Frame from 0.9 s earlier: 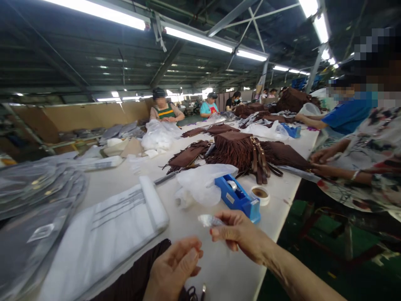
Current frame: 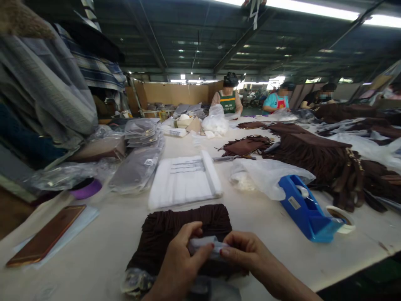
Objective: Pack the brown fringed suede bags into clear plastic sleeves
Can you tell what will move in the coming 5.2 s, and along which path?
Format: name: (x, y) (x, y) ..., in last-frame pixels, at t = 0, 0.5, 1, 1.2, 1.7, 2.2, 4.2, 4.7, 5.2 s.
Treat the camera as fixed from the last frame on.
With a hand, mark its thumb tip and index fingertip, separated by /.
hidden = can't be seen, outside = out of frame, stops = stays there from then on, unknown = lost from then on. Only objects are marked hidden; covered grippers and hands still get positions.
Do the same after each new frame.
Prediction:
small clear plastic sleeve: (209, 247) (187, 263) (181, 279) (176, 271) (180, 260) (183, 235) (195, 230) (192, 237) (188, 238)
left hand: (209, 246)/(205, 232) (169, 234)/(170, 249) (187, 277)/(186, 261) (175, 263)/(176, 270) (160, 266)/(160, 266) (167, 235)/(159, 248) (180, 237)/(191, 221) (184, 251)/(193, 223) (180, 190)/(182, 190)
right hand: (220, 249)/(225, 256) (193, 255)/(195, 247) (183, 241)/(186, 246) (196, 228)/(198, 236) (199, 232)/(198, 237) (200, 217)/(203, 214) (199, 199)/(198, 201) (195, 195)/(199, 197) (193, 188)/(198, 189)

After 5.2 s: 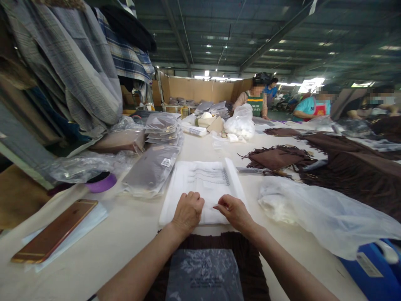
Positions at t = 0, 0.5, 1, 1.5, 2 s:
left hand: (199, 206)/(201, 205) (209, 204)/(206, 209) (191, 195)/(191, 196) (185, 189)/(186, 191) (156, 199)/(159, 202)
right hand: (215, 206)/(221, 209) (215, 206)/(220, 209) (221, 204)/(218, 210) (236, 202)/(227, 197) (252, 204)/(253, 203)

